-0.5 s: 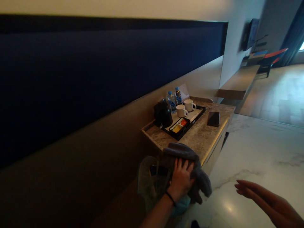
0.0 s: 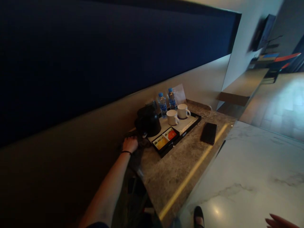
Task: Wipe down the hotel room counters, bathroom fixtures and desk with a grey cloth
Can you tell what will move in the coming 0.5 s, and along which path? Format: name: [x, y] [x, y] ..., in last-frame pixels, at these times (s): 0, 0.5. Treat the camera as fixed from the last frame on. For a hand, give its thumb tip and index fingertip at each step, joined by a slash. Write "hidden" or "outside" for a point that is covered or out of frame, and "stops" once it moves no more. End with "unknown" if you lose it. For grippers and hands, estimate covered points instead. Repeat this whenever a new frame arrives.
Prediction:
grey cloth: [134, 155] [141, 152]
left hand: [138, 140]/[139, 141] [147, 149]/[147, 145]

